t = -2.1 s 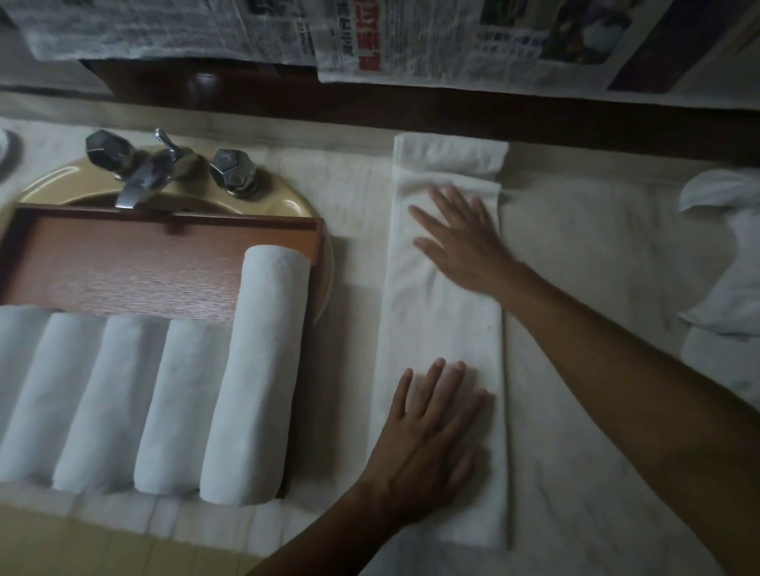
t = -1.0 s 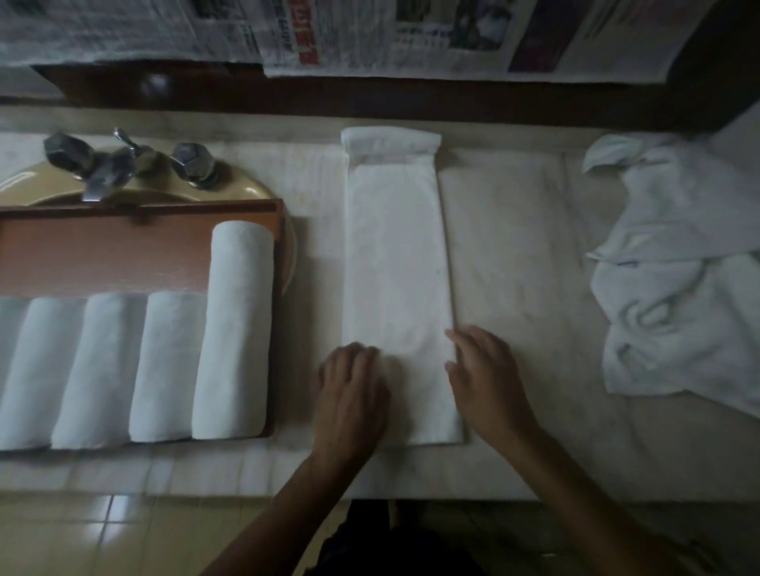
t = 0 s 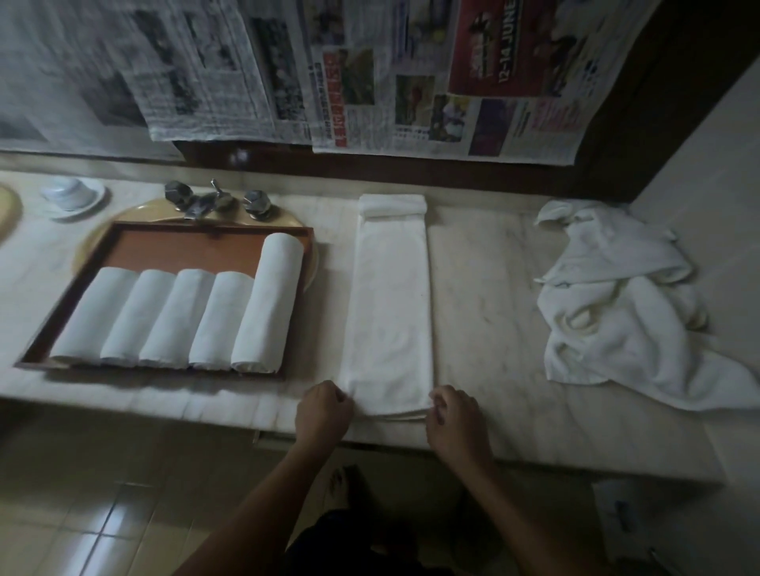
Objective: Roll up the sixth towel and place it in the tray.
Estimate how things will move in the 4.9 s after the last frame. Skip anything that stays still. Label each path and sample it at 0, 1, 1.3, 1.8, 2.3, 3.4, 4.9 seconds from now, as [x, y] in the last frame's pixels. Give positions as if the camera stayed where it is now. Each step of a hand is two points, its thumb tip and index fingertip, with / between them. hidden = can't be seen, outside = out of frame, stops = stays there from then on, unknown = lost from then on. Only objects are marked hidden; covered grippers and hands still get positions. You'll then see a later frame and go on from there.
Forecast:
left hand: [347, 399]/[342, 409] [349, 373]/[341, 368] [354, 358]/[341, 353] [354, 350]/[343, 336] [364, 372]/[357, 335] [354, 441]/[365, 424] [332, 446]/[354, 434]
right hand: [431, 414]/[430, 403] [411, 392]/[434, 375] [422, 362]/[434, 369] [419, 365]/[439, 349] [399, 381]/[412, 349] [401, 448]/[399, 418] [413, 441]/[395, 429]

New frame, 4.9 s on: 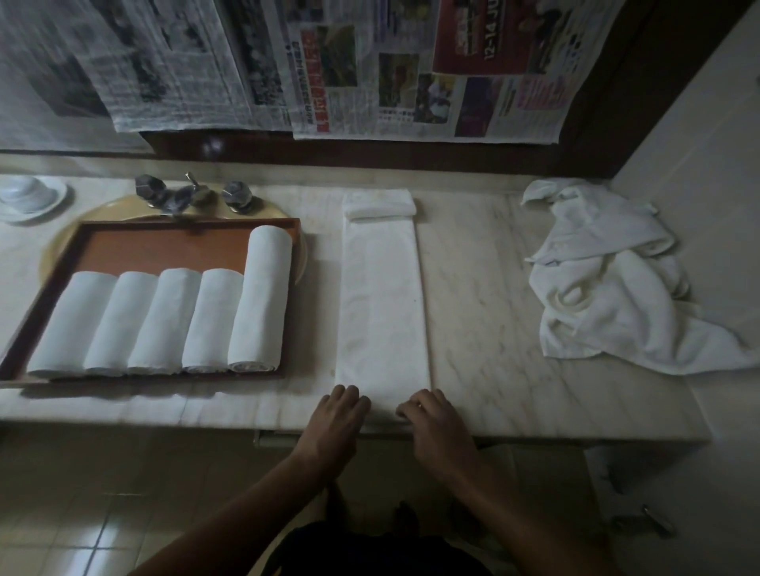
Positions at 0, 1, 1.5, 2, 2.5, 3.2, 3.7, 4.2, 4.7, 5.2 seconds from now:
left hand: [338, 438]/[359, 425] [349, 405]/[360, 395] [340, 399]/[351, 400] [332, 409]/[353, 398] [337, 397]/[335, 387] [345, 435]/[371, 385] [330, 420]/[362, 391] [344, 392]/[349, 390] [354, 412]/[362, 381] [330, 406]/[356, 369]
right hand: [419, 426]/[401, 416] [423, 409]/[403, 399] [421, 404]/[403, 399] [419, 415]/[401, 395] [412, 395]/[412, 389] [400, 415]/[391, 385] [426, 422]/[397, 395] [416, 405]/[402, 398] [410, 424]/[396, 383] [416, 404]/[403, 377]

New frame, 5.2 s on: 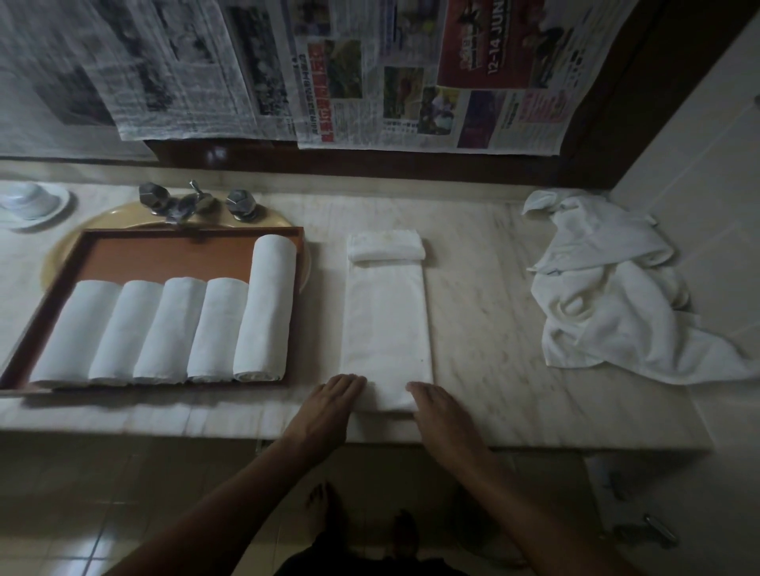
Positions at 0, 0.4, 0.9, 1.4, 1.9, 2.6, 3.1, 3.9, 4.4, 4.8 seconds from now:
white hand towel with yellowish stain: [387, 323] [384, 343] [384, 340] [383, 330] [383, 355] [384, 346] [385, 339] [382, 370] [380, 361] [384, 357]
left hand: [334, 416]/[361, 379] [346, 433]/[354, 412] [350, 399]/[344, 395] [350, 427]/[368, 376] [349, 436]/[356, 410] [360, 392]/[350, 388] [359, 416]/[372, 363] [359, 397]/[361, 395] [363, 380]/[348, 370] [372, 408]/[377, 362]
right hand: [420, 414]/[408, 386] [416, 431]/[411, 411] [422, 425]/[401, 404] [410, 416]/[400, 379] [409, 434]/[399, 400] [414, 411]/[394, 391] [397, 410]/[396, 367] [406, 401]/[402, 385] [405, 413]/[394, 379] [413, 339]/[414, 321]

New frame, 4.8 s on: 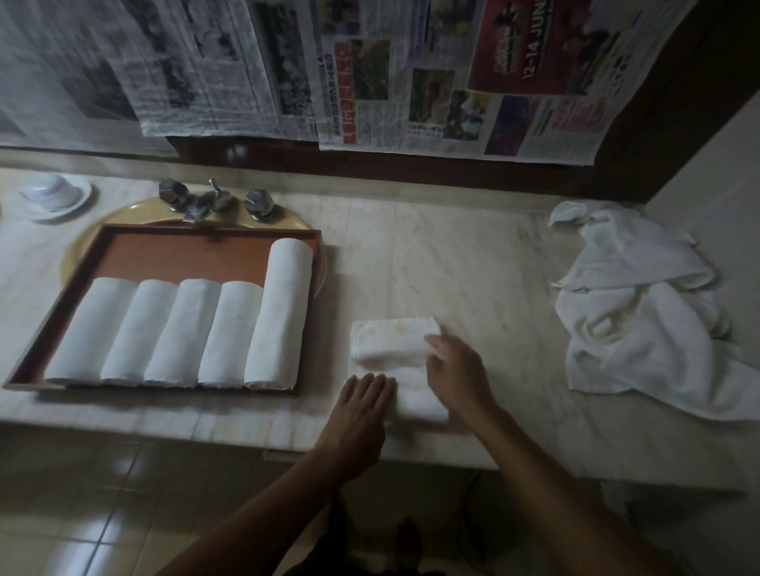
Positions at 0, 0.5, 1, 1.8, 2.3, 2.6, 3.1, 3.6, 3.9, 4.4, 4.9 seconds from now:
white hand towel with yellowish stain: [398, 372] [400, 363] [392, 353] [396, 348] [394, 349] [395, 367] [395, 367] [395, 358] [395, 356] [395, 393] [397, 385]
left hand: [383, 424]/[390, 376] [377, 434]/[389, 397] [381, 433]/[391, 396] [379, 437]/[389, 399] [373, 437]/[388, 397] [361, 453]/[367, 416] [361, 414]/[349, 406] [378, 443]/[391, 380] [373, 411]/[383, 363] [369, 443]/[366, 408] [374, 412]/[363, 395]
right hand: [430, 355]/[430, 335] [417, 297]/[424, 294] [372, 330]/[368, 307] [413, 278]/[427, 264] [419, 456]/[413, 405] [426, 465]/[416, 421] [426, 414]/[424, 401] [402, 436]/[404, 380] [419, 410]/[402, 362] [411, 451]/[420, 414] [423, 413]/[418, 390]

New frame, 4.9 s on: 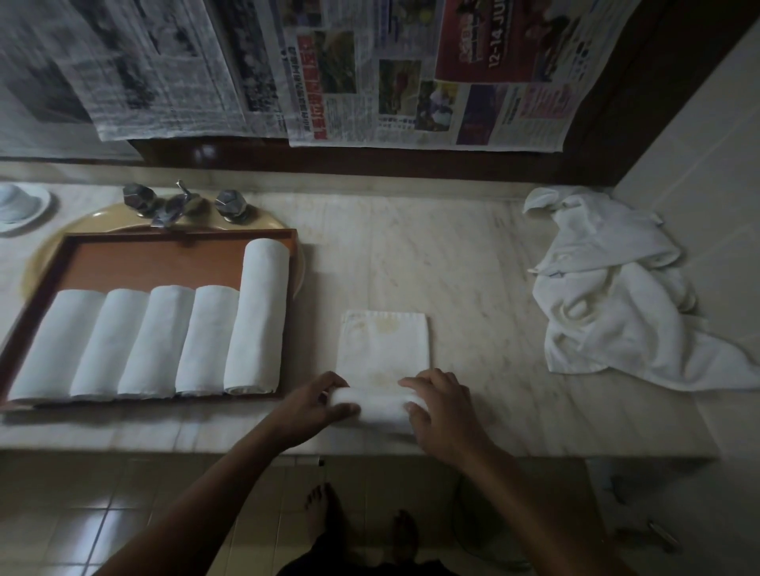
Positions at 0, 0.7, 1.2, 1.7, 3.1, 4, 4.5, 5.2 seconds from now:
white hand towel with yellowish stain: [381, 380] [382, 361] [379, 407] [381, 404] [371, 402] [200, 359] outside [29, 357]
left hand: [359, 408]/[348, 393] [361, 407]/[369, 349] [356, 439]/[364, 391] [364, 416]/[353, 391] [367, 372]/[356, 368] [121, 375]/[122, 375] outside outside
right hand: [408, 406]/[403, 384] [388, 415]/[386, 349] [388, 440]/[390, 396] [390, 414]/[391, 386] [374, 441]/[373, 373] [209, 320]/[211, 304] outside outside/[23, 298]

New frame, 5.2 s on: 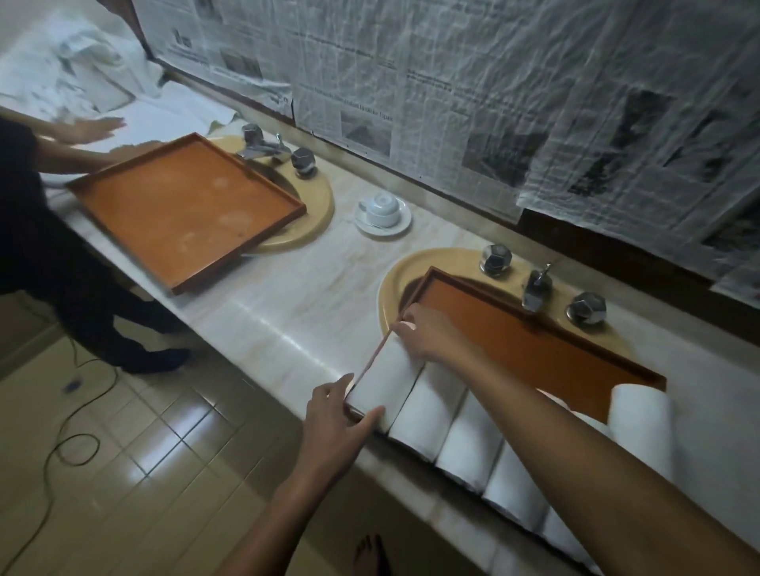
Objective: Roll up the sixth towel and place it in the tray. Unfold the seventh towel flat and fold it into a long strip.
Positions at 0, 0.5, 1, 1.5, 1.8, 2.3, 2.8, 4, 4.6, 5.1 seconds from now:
left hand: [381, 408]/[356, 374] [367, 407]/[363, 384] [470, 407]/[472, 389] outside outside outside outside outside outside outside
right hand: [391, 325]/[404, 323] [410, 352]/[408, 333] [589, 443]/[584, 419] outside outside outside outside outside outside outside

